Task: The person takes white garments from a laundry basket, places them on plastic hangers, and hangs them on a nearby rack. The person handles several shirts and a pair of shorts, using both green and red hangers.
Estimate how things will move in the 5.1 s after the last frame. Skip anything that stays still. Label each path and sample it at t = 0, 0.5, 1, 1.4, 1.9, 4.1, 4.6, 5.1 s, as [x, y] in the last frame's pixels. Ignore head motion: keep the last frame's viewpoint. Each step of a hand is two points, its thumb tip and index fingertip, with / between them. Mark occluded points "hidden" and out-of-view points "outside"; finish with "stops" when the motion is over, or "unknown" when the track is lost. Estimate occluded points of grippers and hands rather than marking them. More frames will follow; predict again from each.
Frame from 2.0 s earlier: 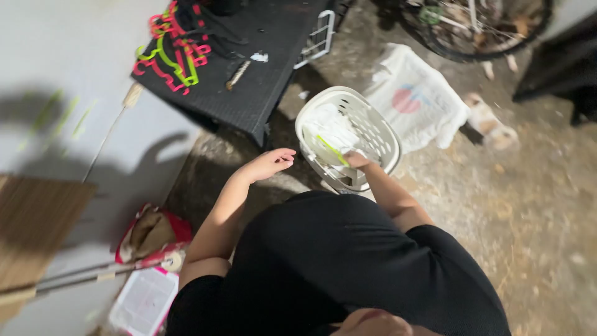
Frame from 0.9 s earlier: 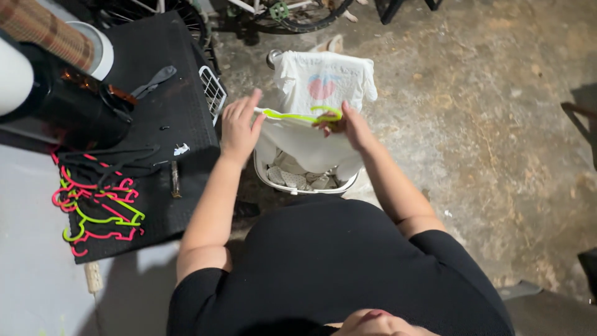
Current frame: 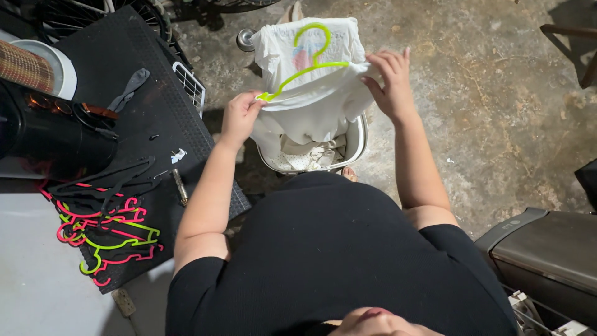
plain white shirt: [312, 107] [310, 119] [315, 111] [323, 110] [310, 123] [353, 30] [325, 51] [343, 47]
small green hanger: [311, 65] [307, 87] [296, 70] [286, 81] [306, 98] outside [342, 25] hidden
white laundry basket: [312, 147] [312, 147] [312, 147] [312, 147] [312, 147] [338, 118] [342, 100] [342, 93]
left hand: [263, 101]/[264, 96] [280, 99]/[284, 86] [267, 100]/[261, 96] [255, 105]/[252, 101] [269, 118]/[267, 112] [295, 154]/[286, 149] [298, 147]/[293, 145] [299, 149]/[295, 146]
right hand: [365, 80]/[368, 59] [355, 96]/[349, 87] [377, 82]/[387, 72] [412, 78]/[413, 77] [364, 101]/[359, 93] outside [366, 38]/[370, 39] [327, 45]/[325, 42]

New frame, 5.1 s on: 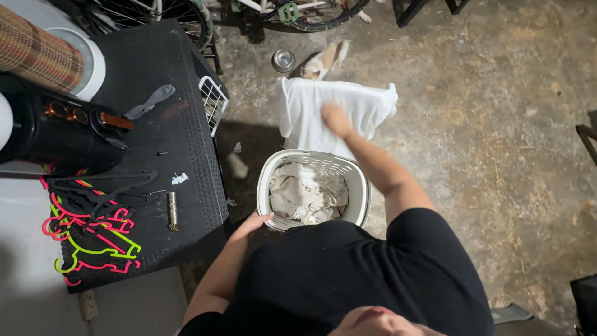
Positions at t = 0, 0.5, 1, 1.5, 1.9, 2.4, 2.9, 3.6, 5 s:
cream polo shirt: hidden [299, 200] [309, 198] [341, 206] [345, 210] [336, 206] [354, 204] [328, 201] [294, 193]
large green hanger: [95, 246] [95, 246] [95, 246] [95, 246] [95, 246] [95, 246] [95, 246] [95, 246] [141, 238]
white laundry basket: [312, 190] [319, 196] [325, 200] [324, 220] stops
left hand: [277, 212]/[276, 204] [282, 215]/[278, 209] [288, 222]/[284, 209] [302, 207]/[291, 182] [307, 191]/[317, 182] [318, 185]/[335, 185] [336, 205]/[336, 172] [277, 200]/[271, 182] [193, 246]/[183, 245]
right hand: [325, 115]/[324, 112] [308, 198]/[303, 178] [319, 209]/[320, 194] [363, 208]/[366, 202] [398, 206]/[397, 199] [366, 226]/[370, 203] [383, 191]/[366, 183] [388, 181]/[393, 167] [315, 223]/[292, 209]

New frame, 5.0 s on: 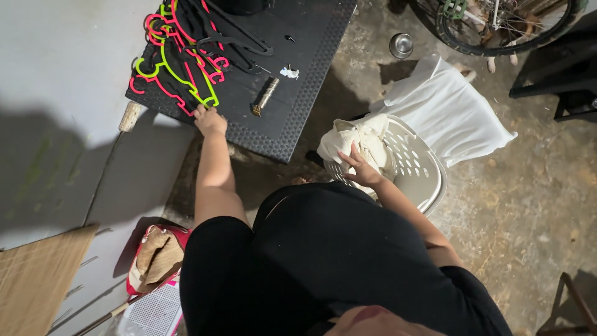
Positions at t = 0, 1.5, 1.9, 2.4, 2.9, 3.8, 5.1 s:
cream polo shirt: [354, 142] [355, 139] [355, 137] [381, 159] [370, 146] [387, 128] [430, 150]
large green hanger: [177, 70] [172, 71] [128, 80] [401, 141] [513, 156] [474, 157] [582, 202]
left hand: [222, 116]/[214, 108] [199, 101]/[201, 96] [194, 119]/[193, 110] [336, 135]/[342, 130] [350, 118]/[350, 112] [375, 93]/[403, 85] [481, 130]/[483, 133]
right hand: [345, 179]/[338, 153] [346, 175]/[339, 151] [345, 173]/[337, 149] [420, 142]/[426, 131] [473, 184]/[464, 185] [463, 187]/[463, 191] [429, 140]/[438, 129]

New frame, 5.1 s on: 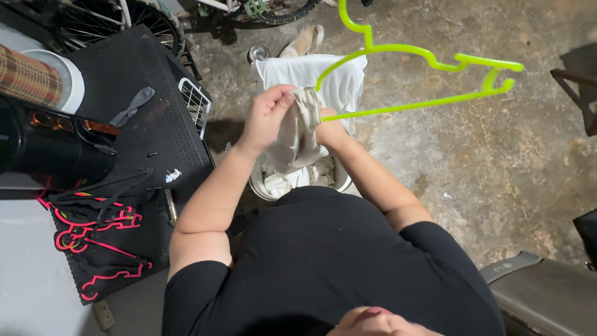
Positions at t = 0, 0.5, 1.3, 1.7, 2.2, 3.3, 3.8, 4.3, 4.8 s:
cream polo shirt: [298, 131] [286, 137] [304, 132] [315, 130] [311, 134] [311, 130] [306, 108] [302, 93] [300, 81]
large green hanger: [401, 75] [324, 74] [329, 97] [350, 91] [343, 106] [327, 88] [324, 71] [323, 60] [322, 52]
white laundry basket: [300, 173] [300, 173] [300, 173] [300, 173] [300, 173] [300, 173] [300, 173] [298, 148] [300, 142]
left hand: [292, 96]/[300, 94] [241, 108]/[243, 103] [262, 115]/[261, 111] [254, 120]/[251, 108] [266, 111]/[268, 102] [262, 113]/[254, 100] [263, 162]/[241, 147] [259, 174]/[253, 162] [260, 172]/[255, 162]
right hand: [305, 117]/[302, 105] [362, 96]/[355, 90] [358, 102]/[358, 86] [376, 90]/[373, 83] [370, 101]/[368, 94] [370, 84]/[376, 84] unknown

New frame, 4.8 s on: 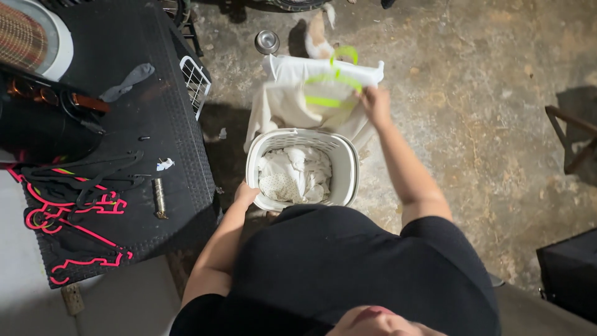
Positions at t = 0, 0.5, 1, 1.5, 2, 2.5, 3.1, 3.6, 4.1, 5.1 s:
cream polo shirt: [308, 107] [325, 119] stops
white shirt with palm print: hidden hidden hidden hidden hidden [326, 178] [315, 182] [317, 195] [321, 182] [343, 152]
white laundry basket: [302, 170] [304, 173] [316, 192] [318, 179] [320, 189] [325, 197] [305, 190] [328, 197] stops
left hand: [259, 189]/[255, 177] [261, 195]/[254, 182] [276, 211]/[267, 200] [277, 198]/[263, 189] [276, 207]/[264, 187] [275, 210]/[266, 190] [263, 200]/[249, 182] [305, 203]/[306, 185] [286, 173]/[293, 161] [279, 127]/[276, 118]
right hand: [358, 93]/[363, 94] [303, 150]/[302, 150] [335, 191]/[335, 185] [344, 196]/[341, 193] [343, 218]/[335, 208] [315, 179]/[314, 162] [327, 175]/[324, 169] [321, 195]/[318, 181] [352, 199]/[350, 178] [440, 134]/[466, 123]

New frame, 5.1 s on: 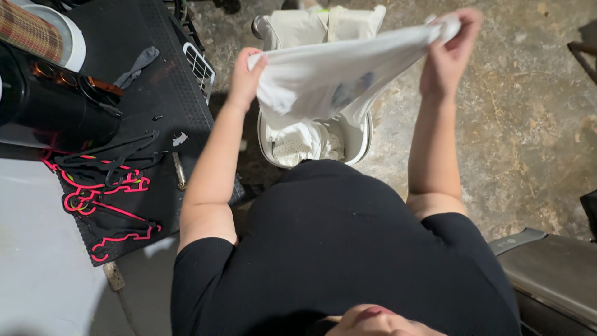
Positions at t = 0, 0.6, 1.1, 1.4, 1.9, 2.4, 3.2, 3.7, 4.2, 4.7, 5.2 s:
white shirt with palm print: [331, 77] [303, 88] [309, 75] [331, 94] [277, 133] [282, 123] [277, 121] [279, 120] [283, 94] [304, 91] [337, 97]
red plastic hanger: [123, 230] [123, 230] [123, 230] [123, 230] [123, 230] [123, 230] [117, 220] [58, 207] [189, 111] [269, 61] [318, 34]
left hand: [266, 61]/[262, 54] [307, 54]/[311, 20] [231, 53]/[232, 40] [279, 114]/[291, 90] [254, 146]/[256, 121] [184, 183]/[172, 181] [145, 217]/[144, 220] [132, 211]/[121, 213] [194, 163]/[190, 154] [260, 103]/[262, 96] [295, 101]/[298, 91]
right hand: [425, 36]/[451, 19] [337, 91]/[340, 68] [370, 64]/[378, 54] [340, 75]/[367, 60] [323, 101]/[308, 103] [309, 96]/[288, 78] [300, 97]/[281, 79] [299, 95]/[278, 78] [320, 59]/[297, 35] [320, 49]/[317, 35] [380, 41]/[383, 38]

